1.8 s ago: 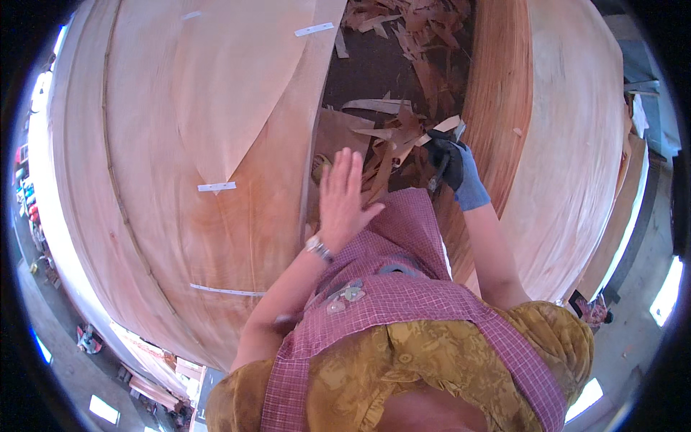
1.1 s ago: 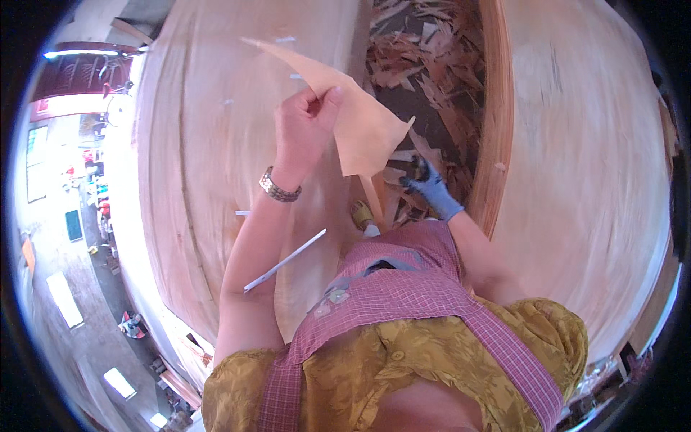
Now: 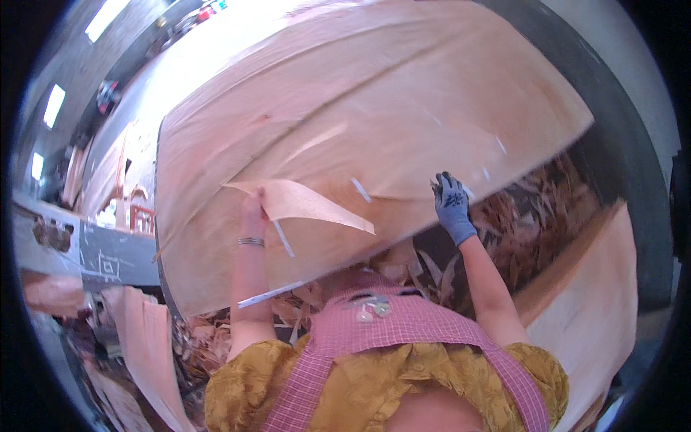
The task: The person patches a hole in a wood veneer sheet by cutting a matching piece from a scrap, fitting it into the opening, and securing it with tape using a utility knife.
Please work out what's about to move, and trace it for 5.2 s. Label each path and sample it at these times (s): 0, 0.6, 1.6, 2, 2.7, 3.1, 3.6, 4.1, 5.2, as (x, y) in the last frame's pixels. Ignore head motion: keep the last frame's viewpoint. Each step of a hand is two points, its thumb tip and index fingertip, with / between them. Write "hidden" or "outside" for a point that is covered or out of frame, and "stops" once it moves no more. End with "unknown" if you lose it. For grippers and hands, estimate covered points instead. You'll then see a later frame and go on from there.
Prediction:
utility knife: (438, 184) (384, 126) (379, 119) (282, 127) (276, 81) (269, 77) (264, 132) (294, 106) (291, 102)
pointed veneer scrap: (302, 201) (316, 218) (304, 219) (276, 158) (271, 120) (284, 131) (285, 120) (279, 130) (283, 125)
large veneer sheet with taped patches: (367, 146) (325, 165) (313, 155) (300, 154) stops
long white tape strip: (270, 294) (279, 277) (270, 267) (261, 229) (264, 208) (269, 202) (272, 197) (277, 187) (276, 192)
left hand: (258, 185)/(264, 188) (260, 190)/(254, 185) (260, 188)/(255, 190) (234, 137)/(238, 141) (241, 133)/(244, 141) (244, 133)/(246, 141) (247, 132)/(244, 132) (263, 130)/(251, 132) (263, 128)/(244, 124)
right hand: (434, 186)/(438, 175) (383, 127)/(381, 114) (378, 117)/(374, 107) (277, 134)/(279, 133) (277, 86)/(276, 79) (268, 83)/(265, 79) (269, 134)/(270, 130) (294, 107)/(293, 107) (295, 105)/(293, 101)

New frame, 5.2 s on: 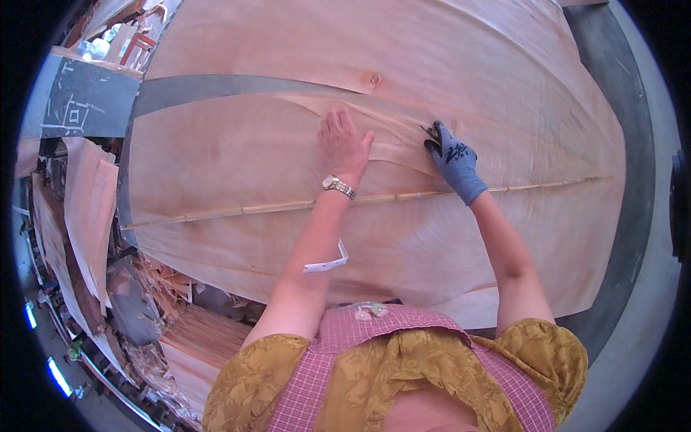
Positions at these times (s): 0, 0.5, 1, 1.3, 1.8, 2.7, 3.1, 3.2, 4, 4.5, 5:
utility knife: (433, 133) (430, 142) (404, 186) (413, 216) (348, 213) (402, 147) (403, 146) (408, 144) (404, 222) (464, 69) (478, 126)
pointed veneer scrap: (394, 138) (395, 144) (386, 160) (373, 183) (366, 237) (366, 237) (366, 237) (366, 237) (358, 172) (430, 28) (416, 31)
large veneer sheet with taped patches: (389, 211) (389, 211) (389, 211) (389, 211) (389, 211) (389, 211) (389, 211) (389, 211) (389, 211) (389, 211) (419, 207)
long white tape strip: (329, 262) (314, 251) (310, 249) (294, 225) (315, 230) (383, 160) (386, 155) (398, 155) (269, 260) (286, 253) (313, 213)
small leaf-shaped veneer patch: hidden hidden (395, 141) (390, 142) (389, 144) (380, 135) (378, 137) (380, 135) (383, 141) hidden hidden
left hand: (370, 136)/(348, 107) (370, 132)/(377, 90) (369, 139)/(392, 112) (379, 163)/(395, 118) (388, 154)/(394, 117) (362, 145)/(374, 127) (356, 155)/(383, 147) (358, 155)/(381, 145) (348, 95)/(347, 69) (391, 128)/(389, 107) (421, 124)/(427, 102)
right hand: (433, 144)/(437, 133) (430, 153)/(433, 133) (420, 190)/(418, 182) (426, 230)/(425, 221) (338, 237)/(332, 211) (386, 147)/(381, 151) (389, 156)/(392, 161) (394, 155)/(398, 158) (407, 226)/(409, 222) (459, 81)/(467, 67) (491, 135)/(490, 119)

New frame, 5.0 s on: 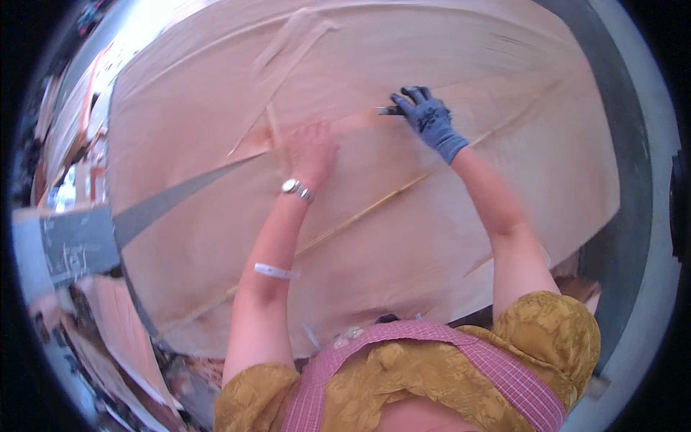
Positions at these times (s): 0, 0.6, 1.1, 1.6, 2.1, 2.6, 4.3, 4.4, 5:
utility knife: (394, 110) (508, 136) (543, 169) (552, 231) (554, 237) (390, 119) (472, 143) (471, 143) (480, 143)
large veneer sheet with taped patches: (378, 216) (433, 204) (448, 217) (460, 244) (426, 279) (397, 293) stops
large wrinkled veneer sheet: (313, 65) (313, 65) (313, 65) (313, 65) (313, 65) (313, 65) (359, 85) (357, 85) (338, 87)
long white tape strip: (275, 271) (271, 279) (289, 361) (304, 387) (313, 397) (248, 323) (245, 279) (243, 280) (249, 283)
left hand: (333, 144)/(328, 120) (347, 147)/(340, 147) (388, 262)/(393, 255) (400, 310)/(399, 309) (399, 321)/(397, 314) (270, 199)/(260, 189) (196, 146)/(207, 140) (193, 149)/(204, 144) (201, 164)/(205, 163)
right hand: (411, 112)/(402, 97) (496, 139)/(505, 145) (540, 158)/(535, 171) (546, 225)/(544, 225) (545, 234)/(553, 227) (396, 134)/(395, 117) (486, 116)/(474, 121) (484, 116)/(473, 120) (483, 119)/(479, 126)

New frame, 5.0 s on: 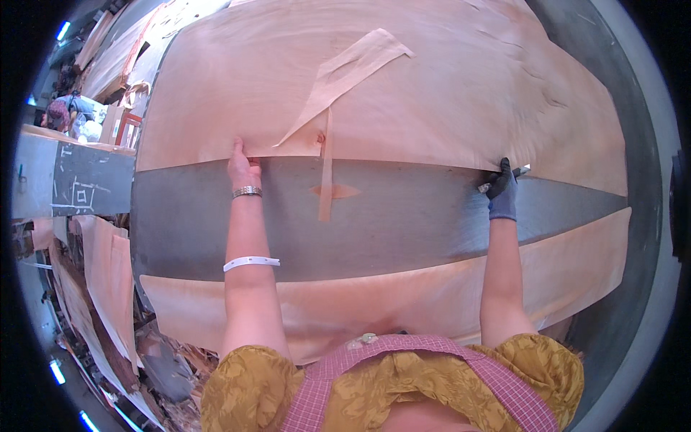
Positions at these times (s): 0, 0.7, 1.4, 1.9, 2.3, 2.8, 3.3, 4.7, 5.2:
utility knife: (501, 180) (502, 183) (462, 143) (372, 83) (347, 128) (348, 178) (340, 182) (319, 170) (353, 162)
pointed veneer scrap: (348, 71) (348, 71) (340, 86) (330, 101) (291, 129) (293, 156) (280, 162) (261, 174) (264, 172)
large wrinkled veneer sheet: (383, 97) (348, 106) (309, 115) stops
long white tape strip: (252, 260) (264, 300) (283, 258) (252, 267) (223, 282) (244, 300) (272, 305) (303, 302) (303, 303)
left hand: (238, 136)/(242, 137) (250, 172)/(253, 174) (334, 140)/(322, 132) (297, 136)/(294, 136) (242, 148)/(239, 148) (270, 170)/(272, 158) (307, 181)/(301, 173) (320, 180)/(295, 174) (320, 179)/(296, 175)
right hand: (508, 159)/(503, 165) (501, 160)/(497, 164) (454, 141)/(455, 135) (376, 89)/(378, 79) (349, 134)/(346, 117) (360, 175)/(349, 162) (346, 180)/(344, 170) (328, 164)/(325, 161) (364, 162)/(360, 158)

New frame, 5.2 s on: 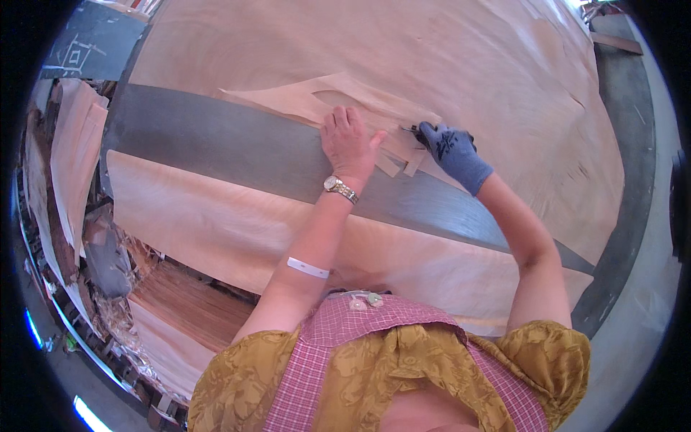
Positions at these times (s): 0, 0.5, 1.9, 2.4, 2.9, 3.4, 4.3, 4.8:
utility knife: (418, 132) (425, 155) (413, 135) (400, 209) (350, 226) (373, 236) (469, 172) (473, 166)
pointed veneer scrap: (329, 99) (337, 105) (330, 163) stops
long white tape strip: (308, 268) (297, 260) (241, 283) (257, 243) (294, 205) (329, 259) (449, 172) (450, 161)
small leaf-shaped veneer patch: hidden hidden (384, 145) (399, 146) (399, 147) stops
left hand: (380, 133)/(357, 116) (387, 139)/(390, 134) (356, 164)/(367, 157) (376, 142)/(378, 142) (375, 136)/(376, 133) (383, 140)/(381, 134) (406, 149)/(398, 138) (403, 151)/(398, 140)
right hand: (430, 139)/(427, 132) (434, 170)/(437, 163) (412, 143)/(415, 143) (405, 216)/(411, 202) (322, 261)/(321, 216) (349, 261)/(341, 250) (447, 183)/(443, 185) (452, 168)/(445, 166)

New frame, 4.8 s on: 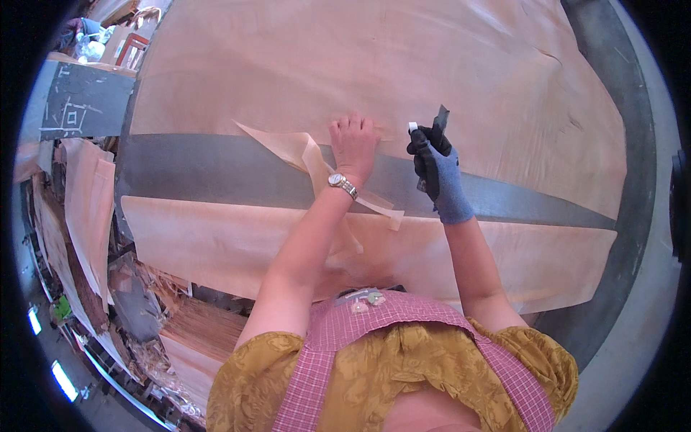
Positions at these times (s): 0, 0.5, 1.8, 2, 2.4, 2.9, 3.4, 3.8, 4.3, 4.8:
utility knife: (438, 127) (422, 158) (385, 130) (427, 169) (430, 277) (353, 352) (271, 328) (201, 315) (169, 285) (145, 238)
pointed veneer scrap: (308, 157) (308, 157) (308, 157) (308, 157) (333, 210) (317, 337) hidden hidden hidden hidden
large veneer sheet with taped patches: (383, 251) (383, 251) (383, 251) (383, 251) (383, 251) (383, 251) (309, 219) (261, 230) (246, 216) (227, 235)
long white tape strip: (412, 127) (400, 149) (354, 135) (350, 131) (350, 133) (350, 133) (350, 133) hidden hidden hidden
small leaf-shaped veneer patch: (373, 132) (371, 132) (352, 128) (370, 135) (370, 135) (370, 135) (370, 135) hidden hidden hidden
left hand: (376, 135)/(369, 126) (385, 146)/(397, 136) (331, 141)/(347, 122) (338, 144)/(349, 120) (319, 182)/(324, 173) (270, 323)/(273, 317) (157, 233)/(149, 213) (135, 215)/(130, 207) (148, 261)/(146, 255) (109, 231)/(110, 225)
right hand: (418, 135)/(413, 135) (407, 160)/(402, 162) (378, 142)/(394, 133) (415, 177)/(424, 175) (413, 276)/(417, 269) (353, 345)/(357, 341) (264, 330)/(272, 328) (201, 313)/(202, 309) (164, 284)/(168, 280) (137, 234)/(147, 237)

